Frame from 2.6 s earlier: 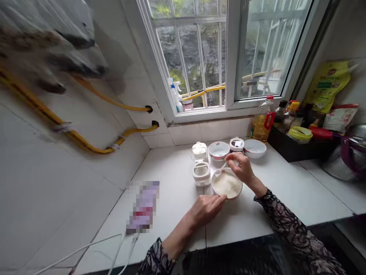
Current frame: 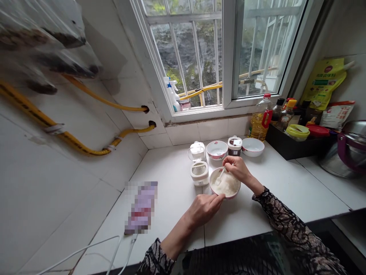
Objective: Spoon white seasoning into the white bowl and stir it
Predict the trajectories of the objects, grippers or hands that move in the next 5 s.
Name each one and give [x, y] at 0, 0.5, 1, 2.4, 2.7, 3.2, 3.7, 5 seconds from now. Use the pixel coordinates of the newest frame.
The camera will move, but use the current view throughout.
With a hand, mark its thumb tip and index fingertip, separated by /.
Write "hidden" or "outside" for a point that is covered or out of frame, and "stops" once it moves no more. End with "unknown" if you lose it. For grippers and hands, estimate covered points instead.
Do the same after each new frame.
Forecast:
small white plastic spoon: [221, 176] [218, 167] [203, 168] [217, 167] [207, 162] [221, 168] [219, 176] [205, 163]
right hand: [226, 165]/[224, 168] [225, 159]/[223, 161] [213, 167]/[207, 171] [225, 159]/[223, 160] [215, 160]/[212, 162] [227, 159]/[223, 162] [224, 167]/[221, 171] [216, 163]/[210, 166]

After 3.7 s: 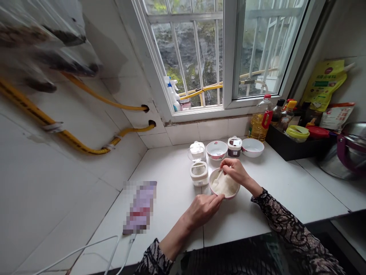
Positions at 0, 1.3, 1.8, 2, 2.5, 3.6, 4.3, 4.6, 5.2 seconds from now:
small white plastic spoon: [218, 176] [204, 164] [218, 176] [218, 177] [220, 172] [221, 170] [220, 174] [220, 172] [203, 170]
right hand: [224, 168]/[221, 171] [215, 163]/[210, 166] [222, 168]/[219, 172] [222, 169]/[219, 173] [227, 162]/[225, 164] [226, 161]/[223, 164] [226, 164]/[223, 167] [228, 162]/[226, 164] [213, 167]/[207, 171]

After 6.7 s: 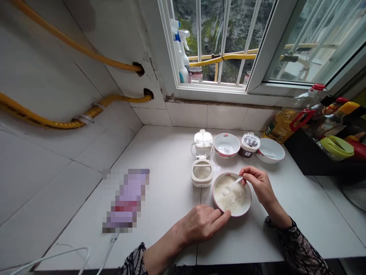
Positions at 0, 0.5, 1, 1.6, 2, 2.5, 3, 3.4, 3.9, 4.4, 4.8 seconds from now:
small white plastic spoon: [233, 185] [207, 173] [229, 187] [230, 188] [225, 168] [221, 172] [225, 190] [229, 184] [228, 172] [213, 172] [230, 183]
right hand: [242, 174]/[240, 176] [224, 175]/[214, 176] [239, 182]/[231, 184] [239, 175]/[236, 178] [238, 166]/[235, 166] [238, 171]/[231, 171] [233, 181]/[227, 185] [238, 172]/[235, 175] [241, 163]/[237, 164] [230, 177]/[220, 177] [236, 178]/[229, 181]

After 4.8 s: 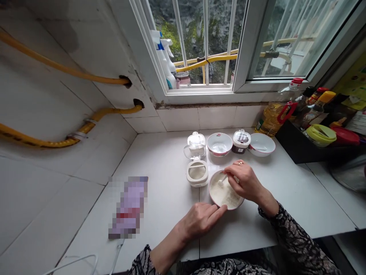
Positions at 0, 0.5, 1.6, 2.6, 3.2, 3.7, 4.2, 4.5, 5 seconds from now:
small white plastic spoon: [224, 180] [224, 180] [216, 172] [222, 178] [218, 171] [209, 172] [223, 189] [226, 183] [225, 176]
right hand: [229, 174]/[223, 178] [232, 169]/[229, 172] [231, 169]/[224, 171] [231, 167]/[228, 170] [228, 164]/[225, 165] [227, 173]/[218, 174] [228, 180]/[224, 186] [234, 170]/[231, 174] [233, 164]/[231, 167]

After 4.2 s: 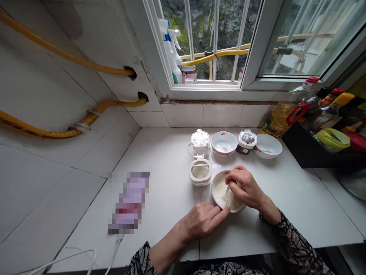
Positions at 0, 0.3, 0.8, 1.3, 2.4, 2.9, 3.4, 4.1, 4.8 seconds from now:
small white plastic spoon: [227, 191] [230, 185] [229, 177] [208, 174] [229, 186] [226, 173] [208, 173] [224, 188] [229, 185]
right hand: [232, 182]/[228, 188] [239, 171]/[236, 176] [239, 166]/[236, 168] [223, 175]/[212, 177] [235, 175]/[234, 180] [237, 165]/[237, 166] [224, 176]/[214, 178] [230, 179]/[226, 184] [235, 172]/[235, 176]

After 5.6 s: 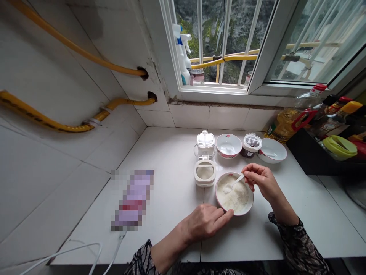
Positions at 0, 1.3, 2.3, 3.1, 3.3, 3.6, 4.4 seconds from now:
small white plastic spoon: [234, 183] [232, 190] [233, 179] [217, 175] [224, 180] [233, 186] [234, 188]
right hand: [242, 172]/[243, 174] [240, 181]/[238, 186] [245, 170]/[244, 171] [238, 187]/[222, 184] [243, 196]/[230, 191] [250, 188]/[243, 189] [245, 181]/[243, 186]

